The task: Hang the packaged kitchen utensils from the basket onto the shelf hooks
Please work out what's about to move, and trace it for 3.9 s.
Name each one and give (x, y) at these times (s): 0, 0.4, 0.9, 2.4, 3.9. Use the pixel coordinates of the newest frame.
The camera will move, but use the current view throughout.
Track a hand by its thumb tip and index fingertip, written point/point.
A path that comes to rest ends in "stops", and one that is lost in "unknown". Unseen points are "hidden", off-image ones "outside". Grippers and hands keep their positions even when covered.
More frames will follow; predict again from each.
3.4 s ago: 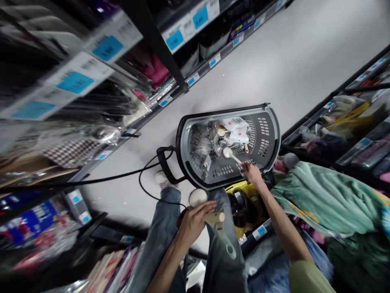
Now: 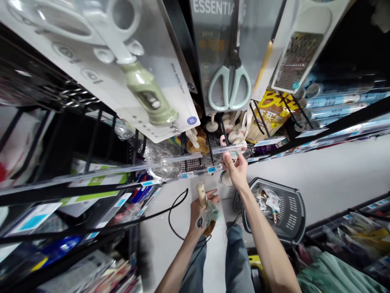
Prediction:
wooden-handled brown pot brush: (204, 207) (205, 204) (213, 211) (193, 211) (192, 155)
green-handled dish brush: (210, 214) (207, 203) (215, 186) (224, 140) hidden
pink-handled dish brush: (227, 161) (224, 135) (215, 126) hidden hidden
left hand: (221, 197)/(216, 191) (219, 192)/(217, 189) (228, 194)/(223, 196) (206, 193)/(203, 186) (191, 167)/(185, 155)
right hand: (226, 155)/(227, 157) (226, 137)/(232, 130) (215, 194)/(212, 189) (219, 126)/(216, 129) (194, 162)/(188, 164)

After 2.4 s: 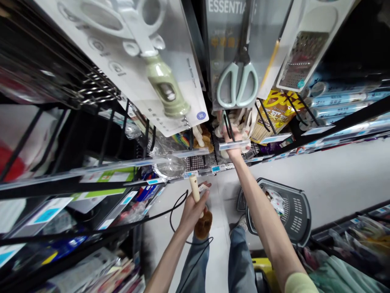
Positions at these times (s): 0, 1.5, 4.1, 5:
wooden-handled brown pot brush: (199, 208) (198, 152) hidden hidden
green-handled dish brush: hidden hidden (282, 213) (279, 220)
left hand: (211, 190)/(208, 184) (198, 164)/(191, 153) (275, 234)/(278, 228) unknown
right hand: (225, 124)/(221, 128) (200, 158)/(194, 160) (286, 216)/(284, 216) (265, 209)/(266, 211)

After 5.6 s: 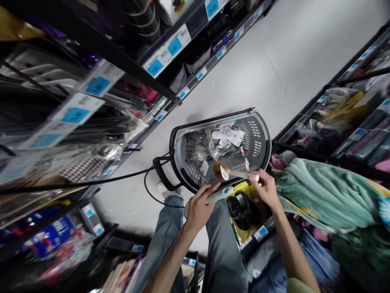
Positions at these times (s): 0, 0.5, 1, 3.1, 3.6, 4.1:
green-handled dish brush: (214, 198) (205, 213) (208, 217) (209, 231) (206, 286) outside
wooden-handled brown pot brush: (235, 173) (205, 205) (209, 206) (210, 224) outside outside
pink-handled dish brush: (241, 150) (241, 150) (241, 150) hidden (252, 182) outside
left hand: (215, 195)/(219, 184) (202, 210)/(211, 207) (203, 216)/(214, 209) (206, 228)/(214, 225) (191, 286)/(209, 273) outside

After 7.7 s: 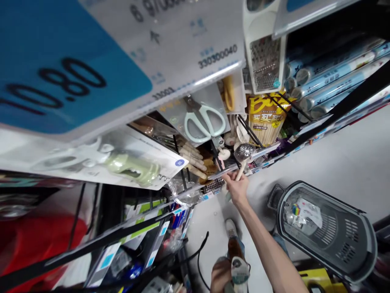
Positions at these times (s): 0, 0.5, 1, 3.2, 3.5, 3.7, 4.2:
green-handled dish brush: (239, 275) (229, 292) (244, 237) hidden (236, 251) (240, 237) (261, 211)
wooden-handled brown pot brush: (236, 259) (233, 260) (248, 252) hidden (234, 272) (241, 260) (265, 234)
pink-handled dish brush: (228, 180) (221, 153) (218, 149) (218, 149) hidden hidden hidden
green-handled steel wool brush: (242, 164) (234, 148) (261, 235) (222, 162) (221, 145) (222, 153) (222, 153)
left hand: (241, 263)/(232, 282) (233, 262)/(234, 282) (245, 241)/(246, 224) unknown
right hand: (222, 172)/(232, 179) (224, 158)/(226, 156) (271, 250)/(253, 240) (218, 158)/(213, 160) (210, 140)/(212, 136) (237, 157)/(237, 151) (263, 228)/(263, 220)

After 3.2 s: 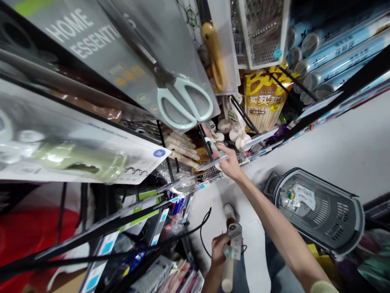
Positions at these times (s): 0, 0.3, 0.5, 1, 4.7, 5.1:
green-handled dish brush: hidden (232, 237) (235, 224) (256, 199) (232, 240) (246, 219)
wooden-handled brown pot brush: hidden (230, 256) (236, 245) (258, 220) (192, 169) (188, 170)
green-handled steel wool brush: (214, 151) (213, 132) (216, 143) stops
right hand: (210, 147)/(206, 149) (201, 127)/(204, 123) (232, 146)/(232, 139) (259, 216)/(259, 208) (194, 173)/(198, 173) (250, 192)/(246, 190)

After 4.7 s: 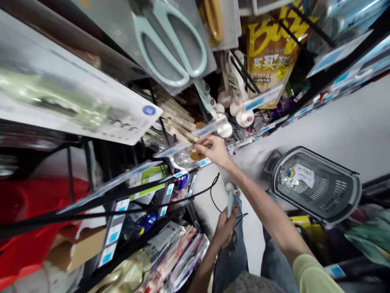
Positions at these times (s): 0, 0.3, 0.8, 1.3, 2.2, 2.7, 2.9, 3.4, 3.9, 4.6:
green-handled dish brush: (230, 208) (244, 190) (258, 160) (213, 130) (220, 130) (224, 131) hidden hidden hidden hidden
multicolored sponge bottle brush: (290, 173) (290, 173) (290, 173) (290, 173) (290, 173) (290, 173) (290, 176) (305, 183) (325, 199) (280, 237)
left hand: (237, 208)/(237, 208) (251, 190)/(252, 187) (254, 164)/(255, 163) (209, 125)/(205, 120) (214, 130)/(206, 119) (262, 174)/(252, 159) (270, 179)/(259, 164) (298, 187)/(297, 182) (304, 199)/(306, 200) (265, 234)/(268, 243)
right hand: (192, 144)/(197, 145) (249, 164)/(245, 164) (257, 152)/(251, 148) (218, 129)/(211, 127) unknown

